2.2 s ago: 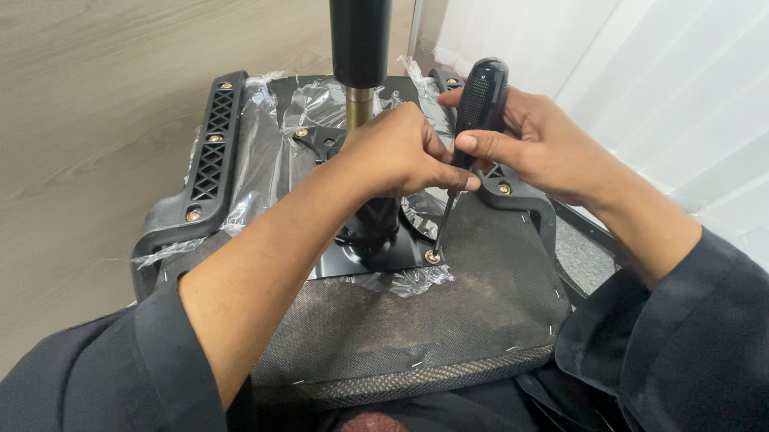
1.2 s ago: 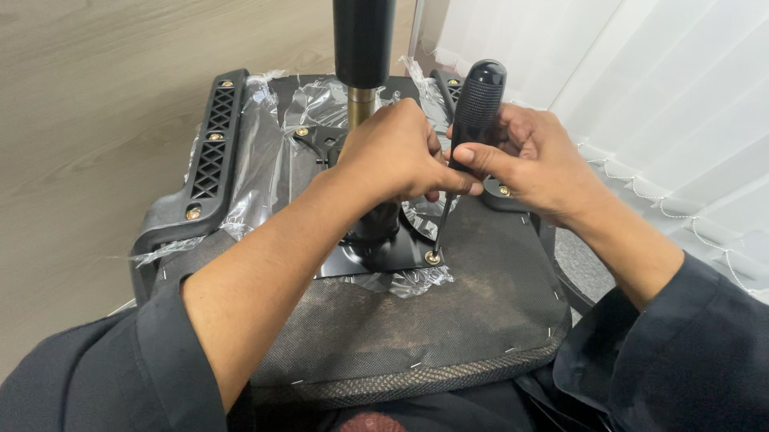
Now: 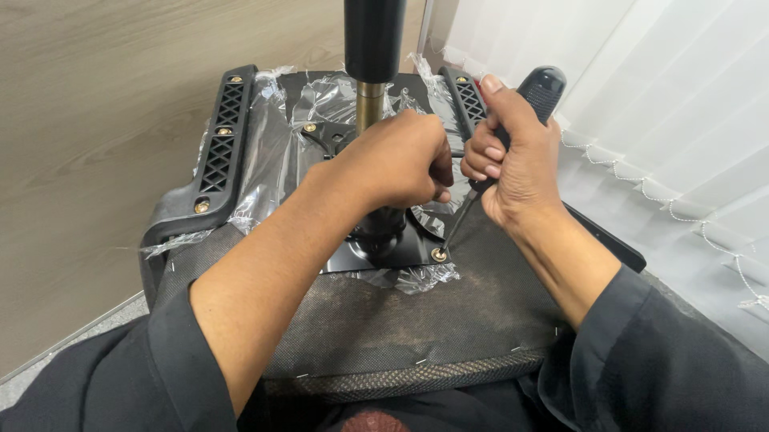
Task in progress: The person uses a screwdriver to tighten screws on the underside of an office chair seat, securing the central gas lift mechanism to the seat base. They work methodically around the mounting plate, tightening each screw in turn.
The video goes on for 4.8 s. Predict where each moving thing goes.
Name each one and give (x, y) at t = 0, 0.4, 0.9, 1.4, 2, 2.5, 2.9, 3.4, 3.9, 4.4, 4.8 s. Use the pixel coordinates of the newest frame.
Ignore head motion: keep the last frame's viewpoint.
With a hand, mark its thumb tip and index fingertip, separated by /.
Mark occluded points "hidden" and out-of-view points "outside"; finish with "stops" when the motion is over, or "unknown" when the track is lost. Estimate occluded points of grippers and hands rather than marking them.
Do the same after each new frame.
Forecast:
black-handled screwdriver: (499, 158) (496, 156) (481, 148) (470, 145) (474, 146) (474, 143) (477, 148) stops
left hand: (438, 199)/(440, 179) (458, 168)/(461, 132) (480, 98)/(499, 82) (486, 97)/(499, 73) (505, 110)/(486, 79) (505, 115)/(484, 86) (493, 116)/(503, 101) (495, 113)/(509, 62) (530, 128)/(507, 72) (526, 129)/(488, 92) (531, 126)/(476, 93)
right hand: (495, 82)/(502, 125) (501, 96)/(503, 128) (518, 96)/(486, 164) (437, 185)/(460, 187) (453, 192)/(441, 173) (454, 193)/(442, 163) (453, 183)/(454, 171) (457, 184)/(457, 174) (474, 187)/(456, 175) (457, 182)/(458, 169) (465, 183)/(460, 173)

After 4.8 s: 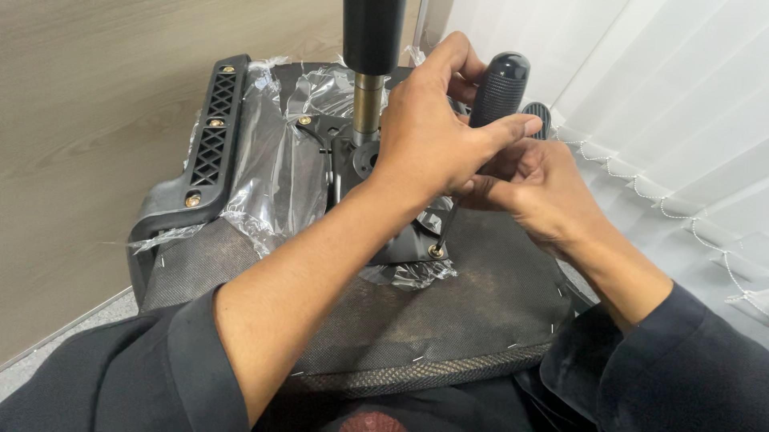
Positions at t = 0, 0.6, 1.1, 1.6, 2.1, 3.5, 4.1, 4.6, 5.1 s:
left hand: (534, 124)/(479, 90) (512, 116)/(484, 83) (519, 128)/(524, 63) (515, 129)/(484, 75) (521, 129)/(475, 95) (482, 144)/(493, 47) (499, 139)/(489, 43) (509, 139)/(481, 52) (492, 140)/(506, 71)
right hand: (466, 180)/(460, 171) (464, 174)/(458, 165) (447, 180)/(468, 173) (458, 180)/(455, 172) (466, 187)/(456, 178) (454, 176)/(460, 177) (466, 182)/(452, 174) (470, 185)/(459, 188) (458, 187)/(473, 184)

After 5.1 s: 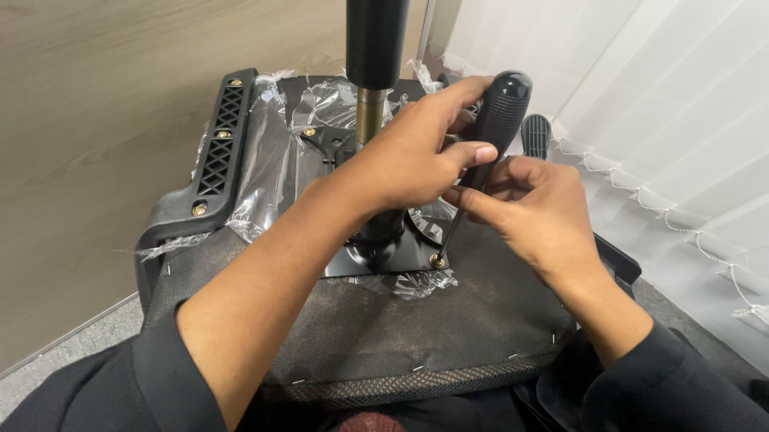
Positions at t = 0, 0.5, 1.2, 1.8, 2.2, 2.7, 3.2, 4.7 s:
black-handled screwdriver: (483, 161) (482, 159) (482, 156) (476, 152) (473, 153) (472, 153) (487, 159) (534, 213)
left hand: (491, 149)/(505, 81) (496, 155)/(490, 92) (505, 161)/(477, 127) (499, 154)/(469, 135) (495, 149)/(463, 102) (356, 143)/(356, 131) (441, 282)/(437, 274) (457, 243)/(463, 240)
right hand: (458, 194)/(473, 192) (466, 193)/(465, 177) (474, 196)/(460, 187) (462, 196)/(461, 170) (460, 187)/(457, 175) (461, 184)/(462, 182) (470, 190)/(479, 188) (537, 235)/(532, 192)

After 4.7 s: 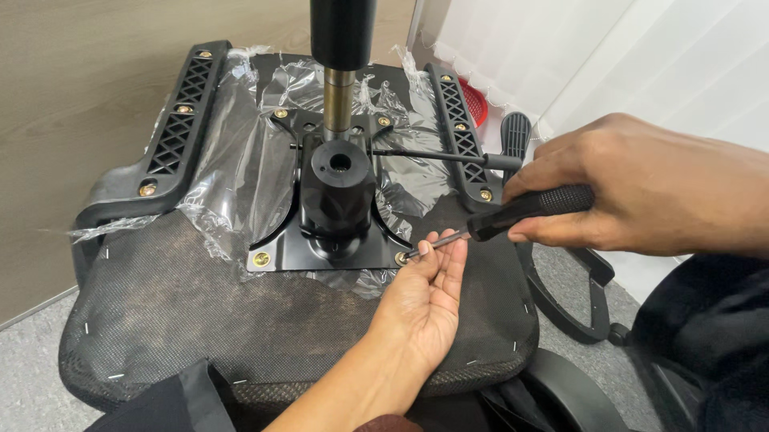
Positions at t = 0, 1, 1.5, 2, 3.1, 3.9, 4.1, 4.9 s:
black-handled screwdriver: (507, 216) (517, 208) (512, 212) (521, 209) (514, 191) (504, 184) (497, 181) (495, 190)
left hand: (430, 243)/(436, 240) (431, 239)/(436, 234) (433, 239)/(437, 234) (431, 238)/(436, 231) (431, 236)/(434, 232) (430, 241)/(443, 239) (423, 234)/(441, 234) (451, 291)/(453, 300)
right hand: (505, 239)/(505, 194) (525, 193)/(564, 203) (520, 231)/(524, 187) (510, 221)/(524, 182) (508, 206)/(513, 139) (552, 92)/(563, 139) (525, 96)/(550, 145) (527, 103)/(523, 154)

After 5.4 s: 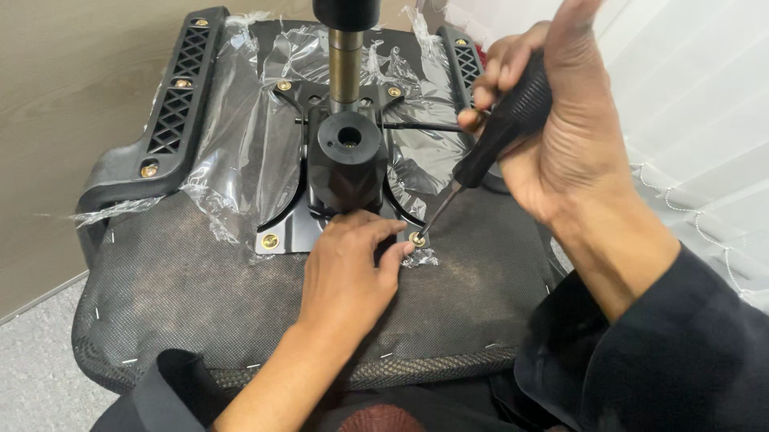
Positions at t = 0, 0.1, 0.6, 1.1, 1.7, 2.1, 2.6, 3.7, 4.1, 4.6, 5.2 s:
black-handled screwdriver: (494, 139) (502, 137) (507, 140) (493, 122) (504, 127) (500, 127) (493, 124) (500, 132) (496, 123) (509, 127) (490, 119)
left hand: (406, 248)/(400, 230) (417, 247)/(408, 227) (420, 247)/(414, 231) (424, 248)/(415, 233) (427, 250)/(416, 235) (427, 247)/(414, 235) (426, 251)/(415, 236) (425, 248)/(413, 235) (427, 252)/(410, 231) stops
right hand: (587, 57)/(523, 98) (620, 58)/(532, 78) (633, 27)/(535, 104) outside/(504, 26) outside/(525, 67) outside/(542, 33) outside/(519, 32) (595, 1)/(548, 25) outside/(526, 32) outside/(547, 41) (568, 8)/(515, 64)

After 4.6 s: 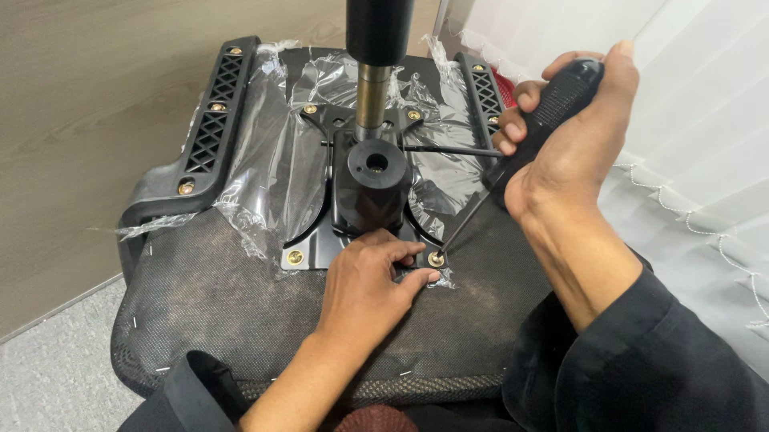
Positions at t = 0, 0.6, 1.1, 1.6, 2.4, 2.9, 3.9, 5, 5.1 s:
black-handled screwdriver: (521, 154) (503, 147) (510, 156) (504, 150) (501, 148) (500, 151) (510, 153) (504, 147) (505, 148)
right hand: (643, 31)/(558, 72) (578, 45)/(527, 95) (621, 47)/(539, 97) (601, 35)/(529, 41) (584, 35)/(513, 91) (600, 40)/(514, 76) (602, 49)/(540, 63) (589, 60)/(525, 78) (590, 50)/(520, 65)

